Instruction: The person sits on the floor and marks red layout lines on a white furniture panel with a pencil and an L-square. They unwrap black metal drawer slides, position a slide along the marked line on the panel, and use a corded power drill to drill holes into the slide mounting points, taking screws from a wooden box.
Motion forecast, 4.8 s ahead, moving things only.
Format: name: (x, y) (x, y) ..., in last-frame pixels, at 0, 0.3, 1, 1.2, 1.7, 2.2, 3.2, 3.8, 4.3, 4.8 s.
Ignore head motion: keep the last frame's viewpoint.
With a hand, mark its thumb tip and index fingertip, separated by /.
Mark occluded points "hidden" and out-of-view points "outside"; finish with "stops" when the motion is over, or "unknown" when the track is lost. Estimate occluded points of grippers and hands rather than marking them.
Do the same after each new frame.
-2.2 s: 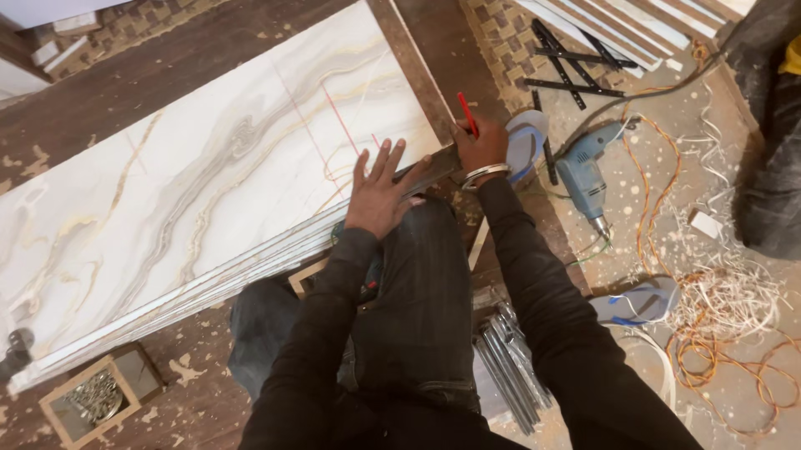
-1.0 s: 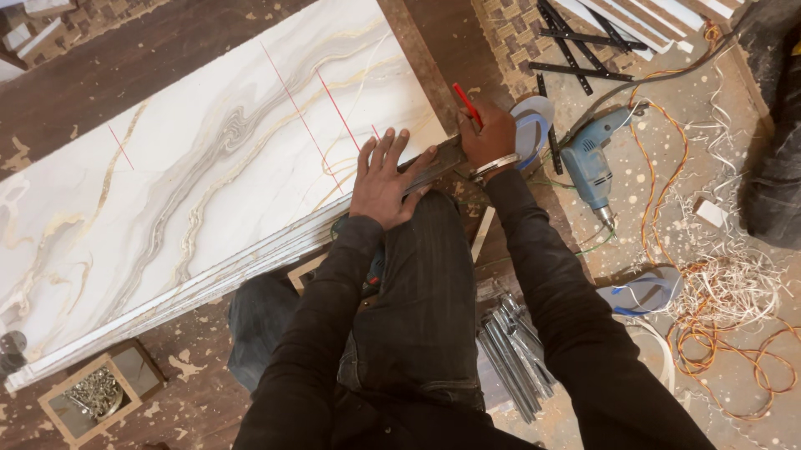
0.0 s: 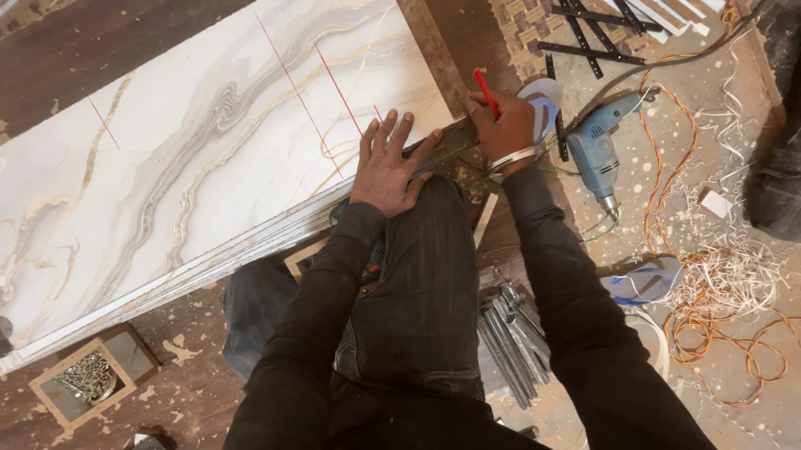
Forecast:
red pencil: (486, 93) (476, 86) (478, 85) (475, 87) (482, 87) (494, 90) (455, 74) outside (575, 150) (533, 322)
metal L-square: (461, 131) (458, 130) (459, 130) (457, 133) (461, 132) (460, 129) (438, 120) (437, 109) (457, 129) (459, 161)
left hand: (425, 177)/(437, 133) (423, 176)/(436, 129) (427, 177)/(439, 131) (426, 180)/(440, 133) (424, 182)/(439, 133) (425, 176)/(437, 129) (415, 165)/(422, 116) (409, 155)/(415, 109) (415, 177)/(429, 129) (415, 207)/(432, 158)
right hand: (473, 103)/(477, 93) (468, 99)/(474, 93) (468, 100)/(475, 94) (468, 100)/(476, 98) (469, 102)/(476, 100) (481, 81)/(470, 99) (438, 74)/(442, 78) outside (555, 140)/(542, 152) (519, 315)/(511, 319)

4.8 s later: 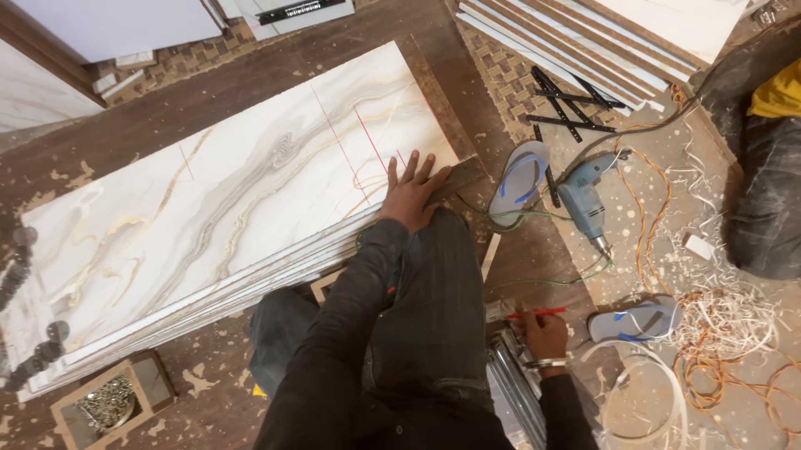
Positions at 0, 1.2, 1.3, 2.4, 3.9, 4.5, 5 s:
red pencil: (538, 312) (505, 270) (473, 251) (294, 345) hidden hidden (413, 286)
metal L-square: (469, 169) (175, 390) (164, 432) outside hidden outside outside
small wooden strip: (491, 255) (491, 255) (491, 255) (491, 255) (491, 255) (483, 234) (474, 209)
left hand: (436, 206)/(449, 166) (206, 430)/(183, 422) outside outside outside outside outside
right hand: (525, 305)/(519, 313) (505, 267)/(491, 287) (465, 262)/(457, 282) (293, 358)/(294, 359) (448, 294)/(460, 295) (449, 293)/(458, 298) (407, 286)/(398, 289)

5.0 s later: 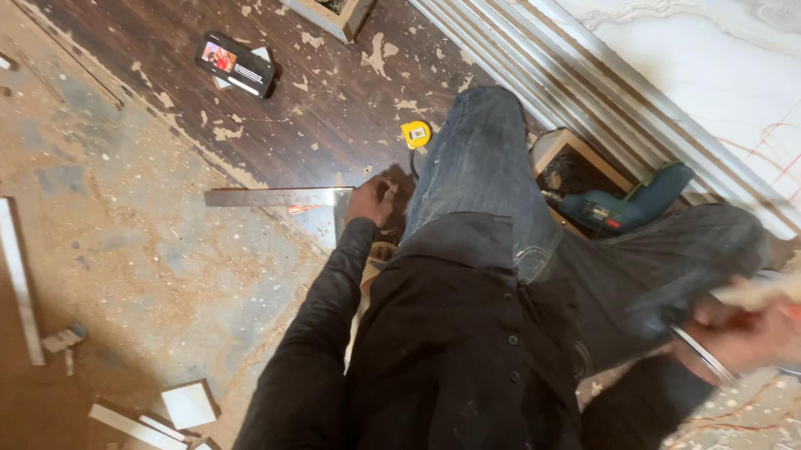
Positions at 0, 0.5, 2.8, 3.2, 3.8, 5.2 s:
red pencil: (793, 312) (637, 208) hidden hidden hidden hidden
small wooden strip: (757, 290) (607, 192) (503, 179) (502, 177) (571, 246) (548, 130)
small dark blade: (388, 186) (469, 152) hidden hidden (581, 271) hidden
left hand: (396, 189)/(391, 187) (478, 163)/(469, 143) (531, 180)/(533, 174) (533, 182)/(536, 174) (600, 293)/(622, 274) (582, 178)/(576, 169)
right hand: (783, 303)/(754, 287) (611, 221)/(609, 207) unknown

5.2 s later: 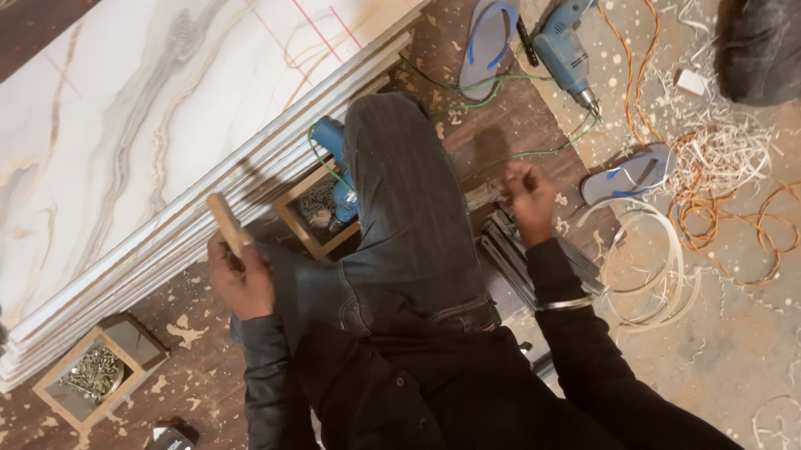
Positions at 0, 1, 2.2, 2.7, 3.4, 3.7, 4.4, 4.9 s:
small wooden strip: (228, 225) hidden (326, 212) stops
black metal drawer slide: hidden (487, 195) (425, 244) (415, 235) (419, 235) (419, 237) (425, 232) (470, 228)
clear plastic slide wrapper: hidden (456, 185) (418, 239) (404, 227) (407, 224) (410, 225) (408, 219) (405, 239)
left hand: (245, 238)/(244, 234) (360, 204)/(349, 185) (421, 236)/(423, 209) (435, 224)/(420, 226) (431, 236)/(429, 230) (427, 234)/(428, 229) (431, 226)/(427, 210) (409, 251)/(404, 235)
right hand: (509, 174)/(507, 165) (463, 188)/(470, 183) (402, 240)/(404, 217) (402, 226)/(405, 199) (388, 219)/(394, 214) (389, 215)/(394, 208) (398, 226)/(402, 203) (548, 209)/(522, 220)

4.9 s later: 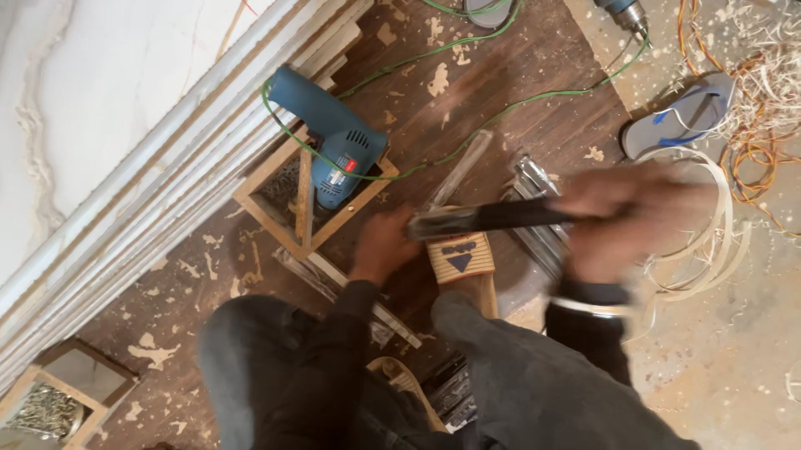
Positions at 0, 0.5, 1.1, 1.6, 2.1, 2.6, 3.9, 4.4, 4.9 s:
black metal drawer slide: (526, 214) (497, 191) (428, 206) (473, 153) (444, 199) (493, 203) (549, 191) (639, 219) (531, 169)
thin inner slide rail: hidden hidden hidden hidden hidden (375, 155) (420, 165) (491, 95) hidden
clear plastic slide wrapper: (419, 228) (383, 214) stops
left hand: (423, 238)/(413, 216) (441, 224)/(440, 184) (391, 173)/(394, 159) (434, 201)/(434, 192) (427, 195)/(421, 181) (339, 134)/(329, 119) (447, 184)/(460, 177) (466, 86)/(482, 77) unknown
right hand: (666, 181)/(611, 198) (470, 187)/(503, 147) (443, 218)/(434, 215) (473, 180)/(465, 190) (460, 208)/(463, 209) (519, 227)/(521, 218) (539, 205)/(556, 195) (609, 234)/(630, 228) (518, 199)/(532, 185)

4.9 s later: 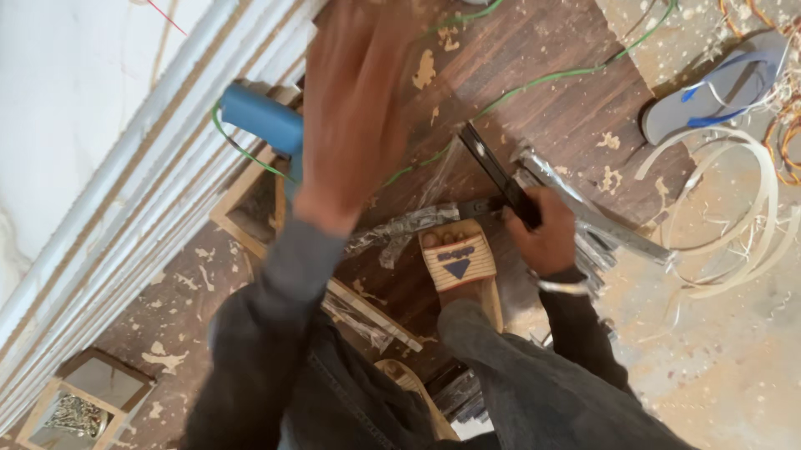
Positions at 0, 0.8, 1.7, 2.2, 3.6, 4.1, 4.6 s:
black metal drawer slide: (511, 190) (481, 212) (470, 192) (455, 186) stops
black metal drawer slide: (423, 221) (412, 243) (410, 258) (413, 242) (456, 246) (645, 266) (493, 254)
thin inner slide rail: hidden hidden hidden hidden (349, 241) (403, 162) hidden
clear plastic slide wrapper: (398, 229) (418, 243) (390, 214) stops
right hand: (506, 212)/(522, 196) (487, 242)/(503, 219) (471, 227)/(487, 200) (443, 256)/(445, 264) (476, 257)/(492, 231) (635, 277)/(661, 276) (519, 279)/(536, 264)

